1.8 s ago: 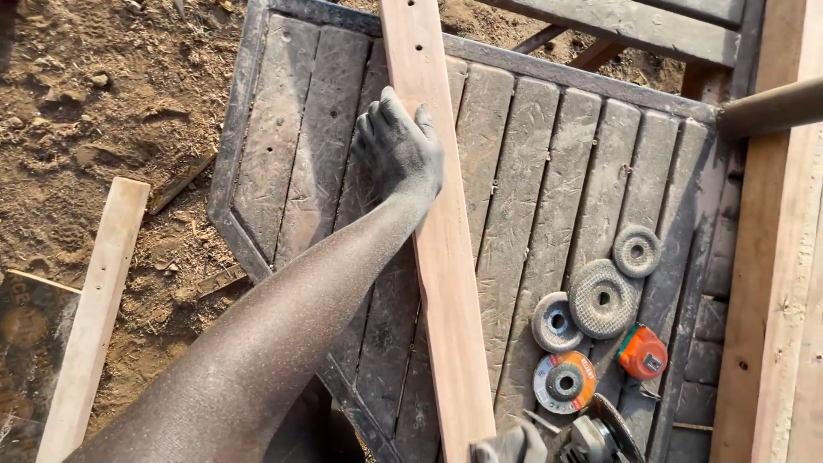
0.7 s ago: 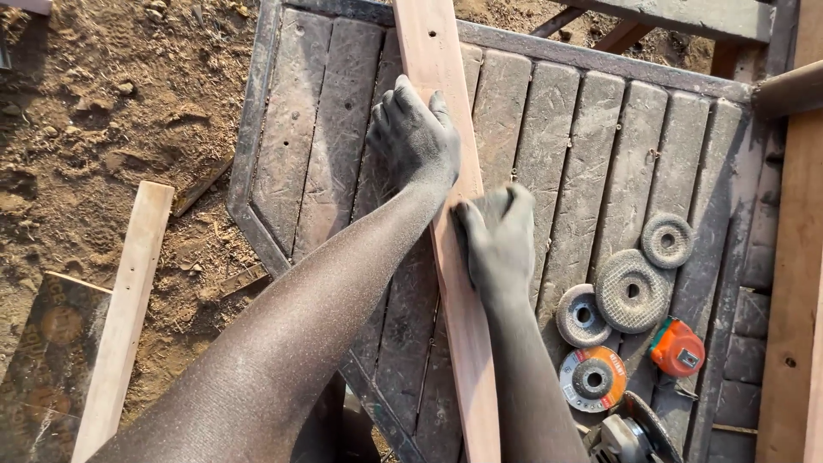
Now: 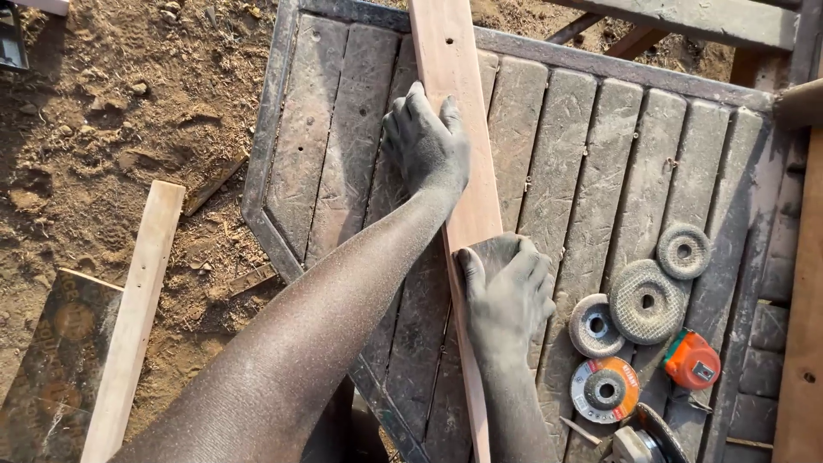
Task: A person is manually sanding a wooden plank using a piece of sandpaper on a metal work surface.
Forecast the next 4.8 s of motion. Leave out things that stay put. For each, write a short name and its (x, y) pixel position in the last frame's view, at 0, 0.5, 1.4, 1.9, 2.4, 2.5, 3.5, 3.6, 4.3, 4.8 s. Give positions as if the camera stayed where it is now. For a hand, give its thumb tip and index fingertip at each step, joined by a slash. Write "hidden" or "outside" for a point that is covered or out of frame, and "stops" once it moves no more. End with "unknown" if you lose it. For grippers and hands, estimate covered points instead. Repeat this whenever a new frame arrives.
long pinkish wooden plank with drilled holes: (473, 212) (476, 226) (479, 262) (485, 264) (493, 340) (494, 357) (514, 448) (509, 450) (510, 443) (511, 454)
gray piece of sandpaper: (492, 256) (512, 335) (507, 331) (501, 329) outside outside outside outside outside outside
left hand: (451, 95)/(419, 81) (453, 97)/(421, 81) (454, 101)/(419, 86) (458, 107)/(422, 91) (469, 199)/(436, 176) (478, 235)/(442, 212) (490, 361)/(471, 361) stops
right hand: (475, 258)/(523, 248) (497, 323)/(536, 318) (484, 332)/(537, 328) (483, 326)/(521, 321) outside/(559, 459) outside outside outside outside outside

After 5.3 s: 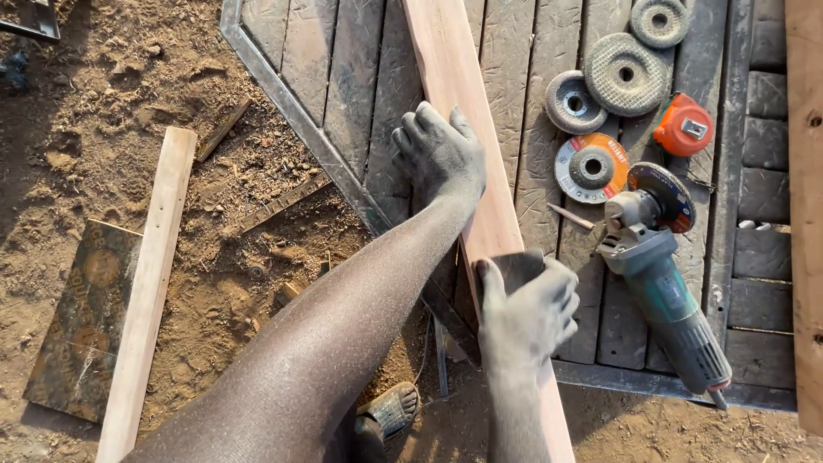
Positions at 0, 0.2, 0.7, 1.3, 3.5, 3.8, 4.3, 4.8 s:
long pinkish wooden plank with drilled holes: (489, 219) (491, 223) (491, 224) (491, 221) (476, 270) (481, 274) (486, 311) (494, 261)
gray piece of sandpaper: (514, 271) (518, 317) (510, 287) (519, 317) outside (550, 389) outside hidden
left hand: (455, 113)/(438, 122) (454, 113)/(436, 122) (454, 112)/(437, 120) (456, 113)/(438, 121) (453, 129)/(433, 128) (459, 128)/(439, 126) (458, 131)/(438, 132) (485, 141)/(447, 117)
right hand: (488, 268)/(541, 274) (486, 303)/(539, 305) (481, 276)/(538, 288) (488, 307)/(541, 311) outside (532, 381)/(568, 392) outside unknown

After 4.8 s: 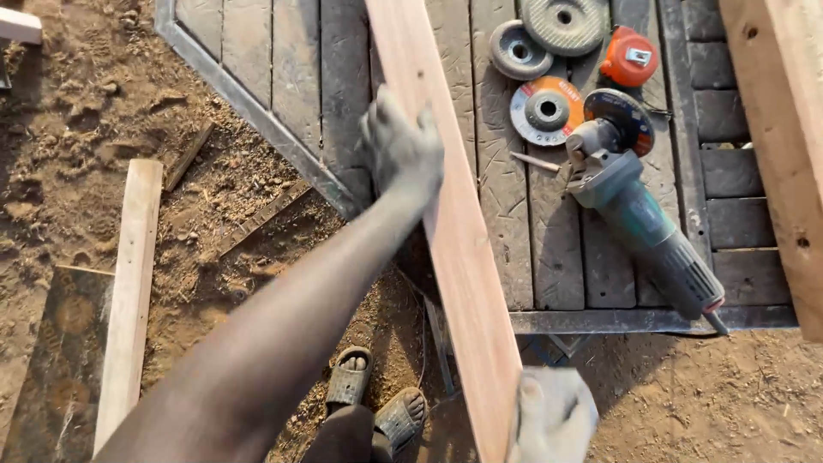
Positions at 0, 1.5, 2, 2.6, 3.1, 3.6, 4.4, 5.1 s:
long pinkish wooden plank with drilled holes: (458, 231) (427, 199) (432, 213) (431, 198) stops
gray piece of sandpaper: hidden (477, 346) (480, 365) (443, 304) (445, 348) (436, 261) (452, 313) (457, 295)
left hand: (426, 106)/(385, 89) (406, 83)/(364, 68) (404, 83)/(362, 68) (407, 84)/(365, 71) (402, 85)/(362, 69) stops

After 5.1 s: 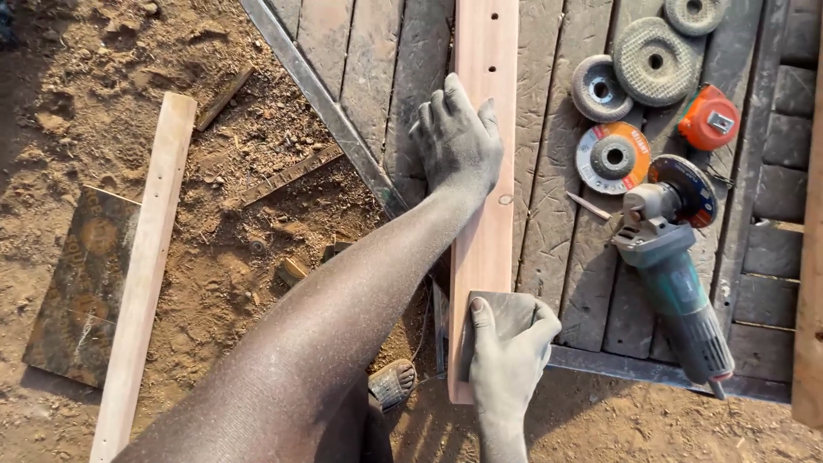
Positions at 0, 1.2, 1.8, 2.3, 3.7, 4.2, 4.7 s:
gray piece of sandpaper: (504, 318) (502, 355) (532, 245) (520, 325) (491, 347) (488, 393) (498, 383)
right hand: (479, 294)/(531, 297) (482, 337)/(535, 333) (515, 240)/(556, 234) (505, 322)/(544, 306) (469, 341)/(531, 328) (460, 377)/(524, 363) (471, 375)/(534, 365)

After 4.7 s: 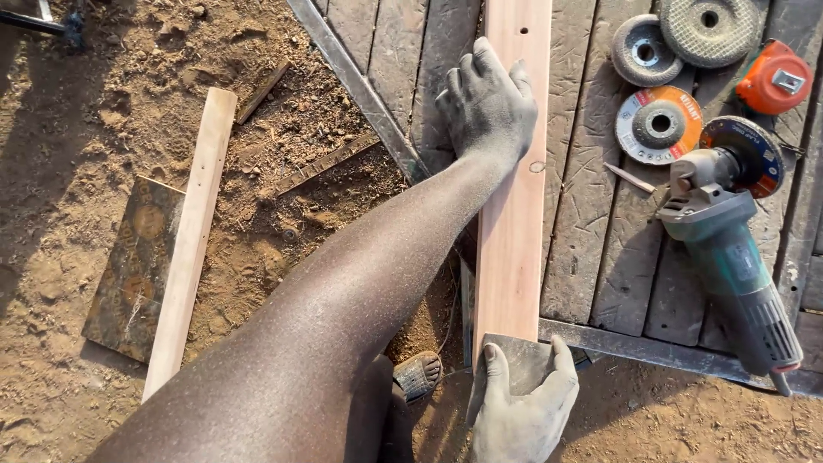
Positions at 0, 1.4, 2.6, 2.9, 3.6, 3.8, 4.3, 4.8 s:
long pinkish wooden plank with drilled holes: (514, 190) (508, 196) (512, 66) (509, 38) outside (517, 5) (516, 25) (521, 17)
gray piece of sandpaper: (519, 363) (517, 374) (535, 154) (527, 164) (538, 141) (543, 120) (541, 162) (541, 141)
left hand: (513, 66)/(479, 44) (509, 64)/(476, 40) (484, 61)/(472, 41) (484, 49)/(472, 38) outside/(472, 28) (488, 3)/(473, 37) (485, 3)/(471, 36) outside/(475, 32)
right hand: (491, 353)/(559, 345) (505, 352)/(546, 343) (520, 142)/(556, 132) (520, 144)/(540, 136) (530, 110)/(563, 119) (533, 106)/(568, 113) (530, 130)/(564, 137) (528, 115)/(564, 121)

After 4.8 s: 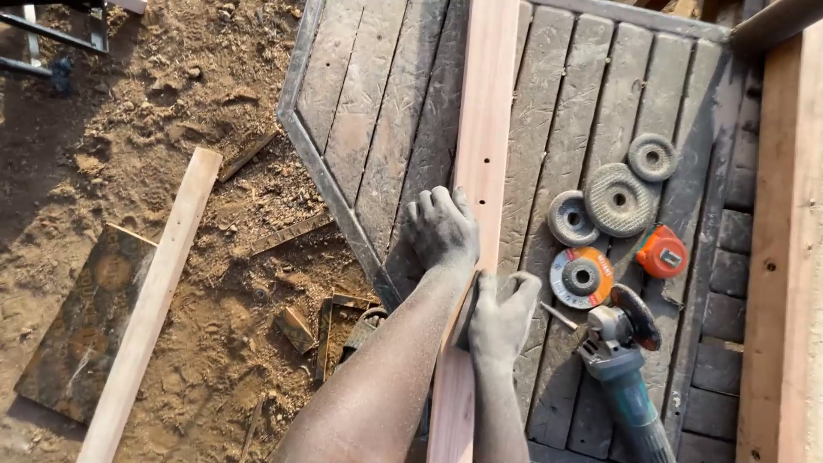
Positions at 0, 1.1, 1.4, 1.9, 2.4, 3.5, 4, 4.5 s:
long pinkish wooden plank with drilled holes: (485, 199) (483, 196) (485, 196) (482, 171) (482, 101) outside outside outside
gray piece of sandpaper: (495, 291) (484, 298) (488, 295) (489, 268) (493, 193) outside (488, 76) (498, 139)
left hand: (462, 185)/(449, 201) (457, 183)/(445, 199) (458, 185)/(446, 200) (457, 184)/(448, 199) (455, 185)/(453, 198) (482, 24)/(478, 20) unknown
right hand: (486, 270)/(514, 276) (497, 267)/(518, 275) (495, 269)/(517, 277) (492, 243)/(513, 250) (490, 164)/(507, 170) outside (483, 56)/(505, 59) (483, 120)/(509, 125)

